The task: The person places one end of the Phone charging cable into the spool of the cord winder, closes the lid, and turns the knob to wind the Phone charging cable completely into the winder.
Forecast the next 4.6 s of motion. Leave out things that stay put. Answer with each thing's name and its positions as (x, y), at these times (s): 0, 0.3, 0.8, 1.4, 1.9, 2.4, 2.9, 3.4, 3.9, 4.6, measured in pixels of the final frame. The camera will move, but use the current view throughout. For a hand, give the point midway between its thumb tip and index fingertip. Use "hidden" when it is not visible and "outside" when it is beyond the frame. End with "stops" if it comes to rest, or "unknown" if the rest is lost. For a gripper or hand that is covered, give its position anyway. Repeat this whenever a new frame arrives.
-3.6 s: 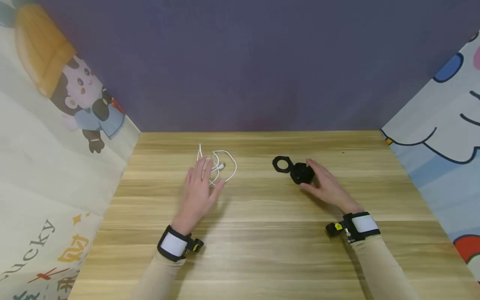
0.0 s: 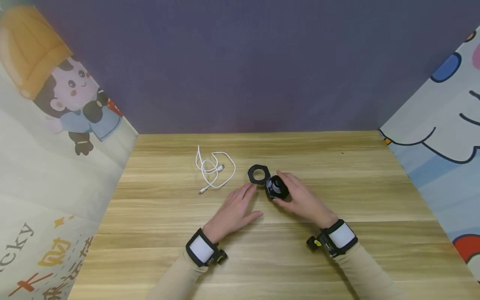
black hexagonal cord winder: (274, 185) (271, 186) (267, 189) (266, 192) stops
right hand: (278, 187) (275, 188) (271, 191) (267, 195) (265, 198) (265, 199) (269, 194) (268, 200) stops

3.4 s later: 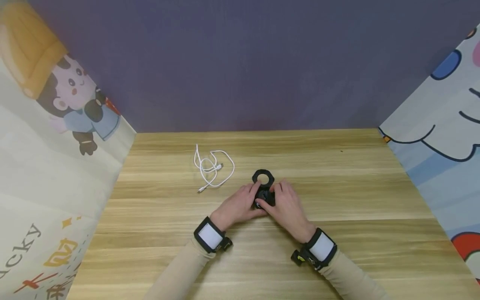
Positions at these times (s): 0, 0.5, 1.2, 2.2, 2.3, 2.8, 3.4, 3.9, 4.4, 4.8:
left hand: (266, 198) (266, 198) (267, 199) (267, 200) (267, 200) (267, 200) (268, 200) (260, 196) (240, 188) (228, 184)

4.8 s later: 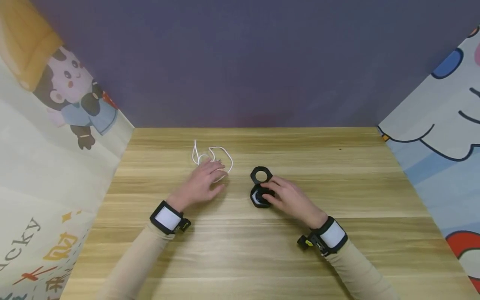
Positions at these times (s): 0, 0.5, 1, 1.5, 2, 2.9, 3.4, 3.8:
white phone charging cable: (212, 158) (212, 158) (215, 158) (214, 156) (214, 152) (239, 157) (240, 156) (243, 150)
left hand: (226, 181) (218, 175) (217, 181) (219, 172) (223, 164) (233, 154) (225, 146) (216, 138)
right hand: (264, 192) (263, 193) (263, 193) (261, 188) (256, 174) (247, 153) (257, 149) (263, 145)

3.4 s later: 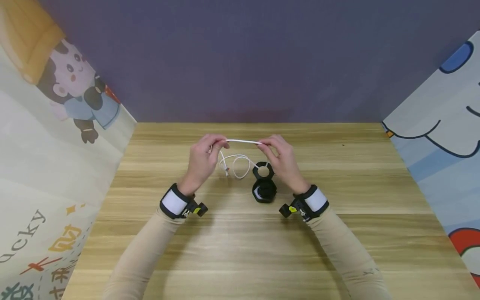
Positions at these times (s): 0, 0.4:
left hand: (228, 141) (219, 133)

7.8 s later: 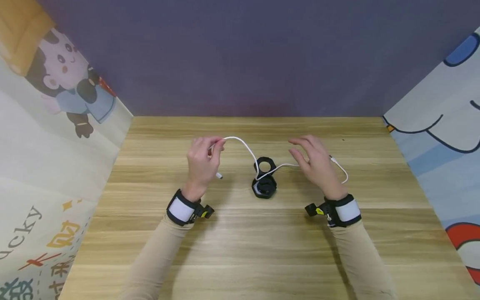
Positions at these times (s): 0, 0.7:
white phone charging cable: (277, 167) (270, 177)
left hand: (225, 140) (244, 152)
right hand: (292, 145) (252, 152)

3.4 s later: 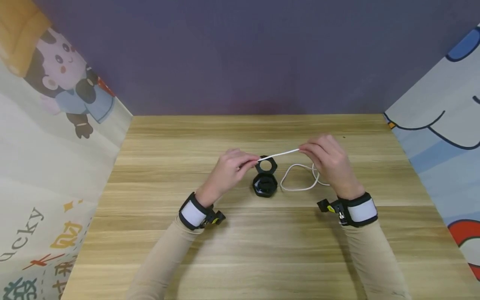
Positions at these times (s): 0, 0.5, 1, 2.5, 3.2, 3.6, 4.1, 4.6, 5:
white phone charging cable: (293, 167) (287, 174) (297, 207) (295, 221) (302, 174) stops
left hand: (260, 162) (257, 171) (254, 178) (256, 189) (256, 189) (256, 189) (257, 188) (255, 185) (256, 184)
right hand: (304, 149) (297, 165) (292, 177) (285, 190) (276, 190) stops

